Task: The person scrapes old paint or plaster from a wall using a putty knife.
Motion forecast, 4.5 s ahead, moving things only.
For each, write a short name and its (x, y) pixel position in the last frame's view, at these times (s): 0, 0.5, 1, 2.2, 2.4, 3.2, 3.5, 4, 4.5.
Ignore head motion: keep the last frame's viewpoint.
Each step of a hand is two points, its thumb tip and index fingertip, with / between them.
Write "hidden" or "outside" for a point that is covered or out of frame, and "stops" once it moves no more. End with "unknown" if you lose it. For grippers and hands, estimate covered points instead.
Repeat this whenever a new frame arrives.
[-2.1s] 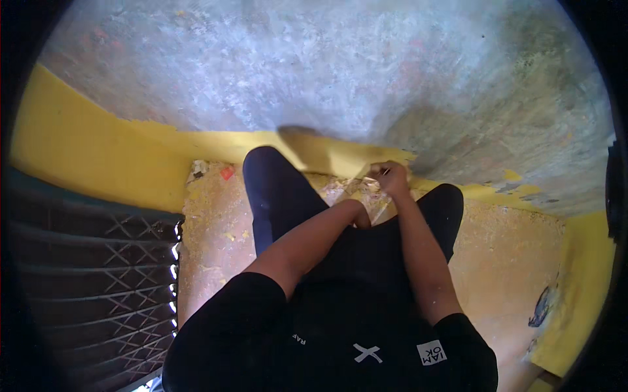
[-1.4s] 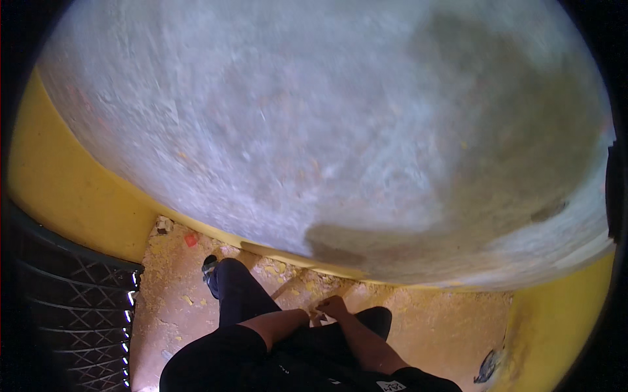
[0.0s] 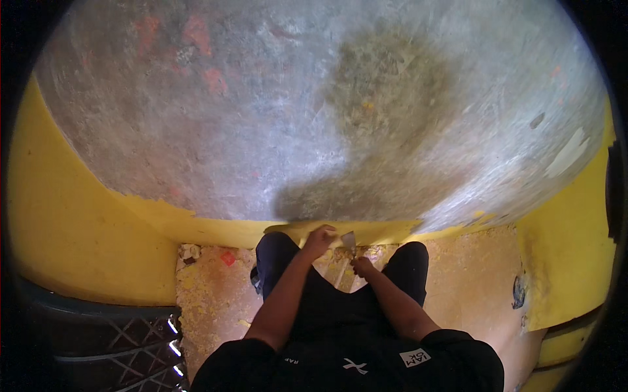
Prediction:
metal putty knife with yellow handle: (351, 250) (330, 258) (332, 249) (341, 237) (337, 242) (334, 239) (335, 237) (336, 237) (340, 231)
left hand: (335, 237)/(334, 232) (259, 324)/(251, 320) (276, 361)/(267, 353) (345, 244)/(340, 256) (341, 247)/(333, 250) (339, 241)/(337, 240) (340, 238)/(338, 239) (347, 240)/(339, 239) (353, 237)/(343, 237)
right hand: (352, 259)/(353, 262) (333, 269)/(339, 267) (337, 256)/(342, 259) (334, 255)/(340, 250) (329, 250)/(332, 252) (335, 245)/(327, 255) (335, 244)/(327, 254) (333, 245)/(328, 253) (342, 230)/(332, 241)

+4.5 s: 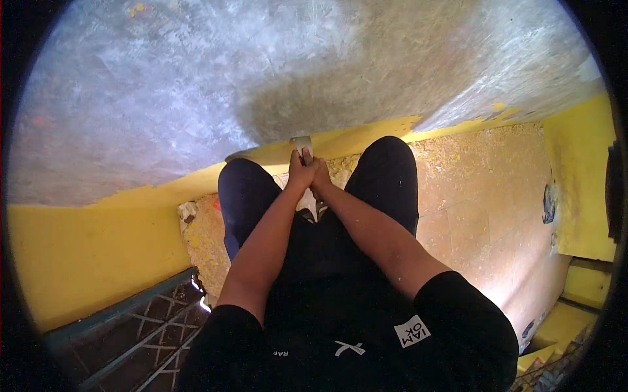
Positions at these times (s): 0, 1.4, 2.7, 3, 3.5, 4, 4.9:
metal putty knife with yellow handle: (304, 151) (306, 163) (306, 160) (303, 158) (312, 157) (312, 165) (306, 156)
left hand: (320, 157)/(309, 158) (301, 154)/(304, 156) (317, 167)/(307, 157) (312, 165)/(302, 159) (321, 166)/(316, 153) (321, 172)/(311, 169) (318, 164)/(305, 152)
right hand: (306, 150)/(301, 164) (299, 186)/(305, 185) (303, 185)/(304, 183) (299, 184)/(302, 182) (305, 190)/(301, 173) (310, 195)/(312, 193) (300, 182)/(301, 177)

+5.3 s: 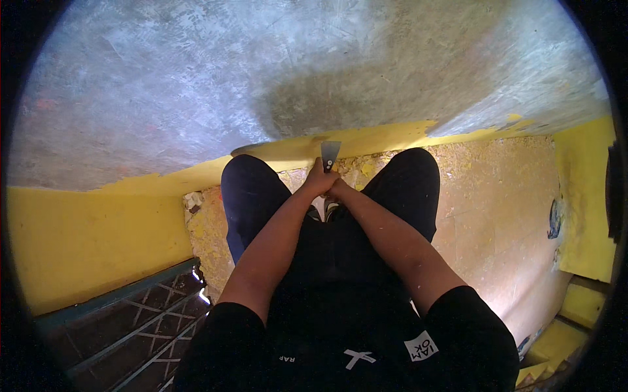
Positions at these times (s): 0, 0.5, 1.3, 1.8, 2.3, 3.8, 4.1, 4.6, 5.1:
metal putty knife with yellow handle: (329, 163) (320, 163) (318, 159) (318, 156) (317, 152) (322, 150) (316, 161) (320, 156) (312, 156)
left hand: (338, 173)/(328, 161) (327, 169)/(320, 163) (324, 162)/(319, 158) (317, 152)/(315, 158) (313, 147)/(311, 152) (318, 143)/(317, 151) (328, 162)/(321, 161) (317, 154)/(315, 154) (310, 151)/(312, 154)
right hand: (319, 191)/(319, 187) (320, 197)/(321, 193) (313, 186)/(312, 179) (316, 177)/(325, 169) (310, 168)/(319, 161) (316, 160)/(319, 152) (312, 190)/(321, 172) (314, 181)/(321, 174) (304, 182)/(303, 172)

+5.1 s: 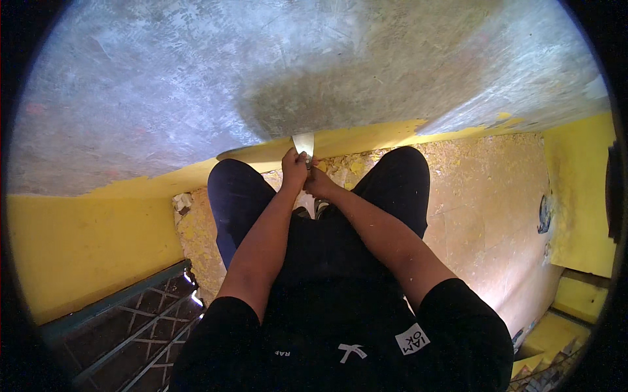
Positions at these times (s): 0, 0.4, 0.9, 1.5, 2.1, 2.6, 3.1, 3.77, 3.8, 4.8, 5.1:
metal putty knife with yellow handle: (308, 156) (326, 157) (315, 160) (315, 159) (316, 160) (324, 154) (314, 156) (321, 163) (321, 163) (316, 157) (320, 134)
left hand: (306, 151)/(308, 154) (324, 155)/(326, 156) (312, 151)/(315, 156) (314, 148)/(316, 153) (312, 148)/(314, 150) (335, 152)/(329, 141) (325, 157)/(316, 154) (331, 163)/(323, 144) (329, 165)/(321, 147) (327, 171)/(318, 170) (324, 158)/(314, 162)
right hand: (299, 182)/(299, 172) (318, 190)/(316, 170) (306, 182)/(318, 170) (309, 187)/(315, 188) (309, 186)/(317, 183) (315, 180)/(315, 169) (311, 190)/(316, 197) (307, 185)/(309, 181) (305, 191)/(306, 189) (312, 187)/(316, 188) (307, 147)/(313, 148)

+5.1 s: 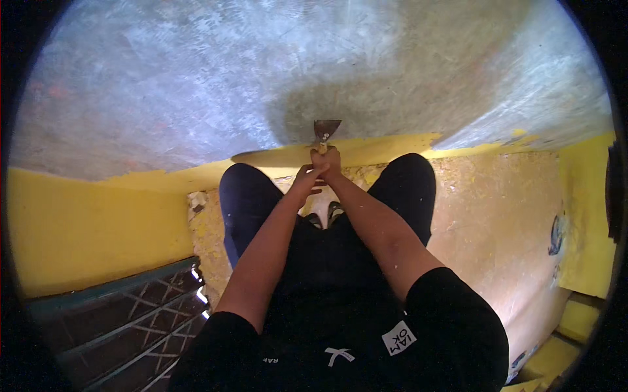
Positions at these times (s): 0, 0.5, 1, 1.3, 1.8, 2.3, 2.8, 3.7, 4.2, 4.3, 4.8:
metal putty knife with yellow handle: (324, 138) (311, 174) (301, 171) (317, 159) (320, 157) (325, 154) (311, 154) (316, 154) (318, 160) (316, 159) (312, 150)
left hand: (327, 163)/(318, 168) (293, 152)/(298, 158) (288, 152)/(306, 148) (311, 147)/(327, 155) (316, 146)/(320, 152) (324, 148)/(328, 150) (313, 157)/(312, 158) (320, 149)/(321, 154) (319, 154)/(318, 159) (317, 154)/(317, 158) (317, 147)/(317, 152)
right hand: (311, 152)/(318, 153) (322, 185)/(329, 174) (296, 187)/(302, 175) (308, 170)/(316, 156) (312, 160)/(319, 152) (321, 160)/(327, 154) (310, 162)/(317, 157) (321, 160)/(327, 155) (323, 161)/(319, 172) (322, 162)/(316, 175) (317, 150)/(318, 162)

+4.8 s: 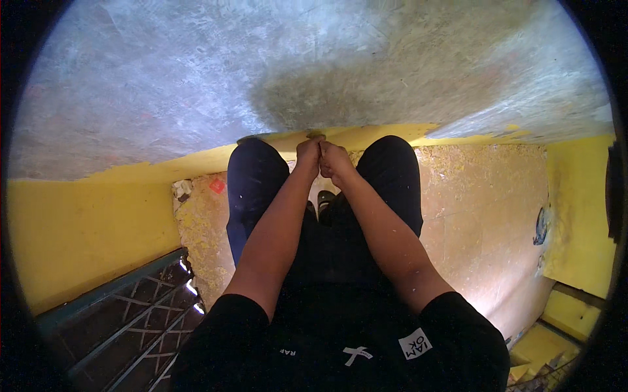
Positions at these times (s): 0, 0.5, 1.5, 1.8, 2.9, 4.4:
metal putty knife with yellow handle: (318, 139) (324, 141) (331, 146) (336, 137) (328, 144) (317, 148)
left hand: (321, 137)/(321, 141) (335, 142)/(336, 154) (346, 157)/(340, 152) (345, 144)/(346, 145) (338, 142)/(340, 150) (333, 153)/(331, 157)
right hand: (324, 140)/(324, 152) (327, 145)/(322, 158) (336, 150)/(326, 154) (337, 142)/(329, 148) (333, 145)/(323, 152) (325, 154)/(318, 162)

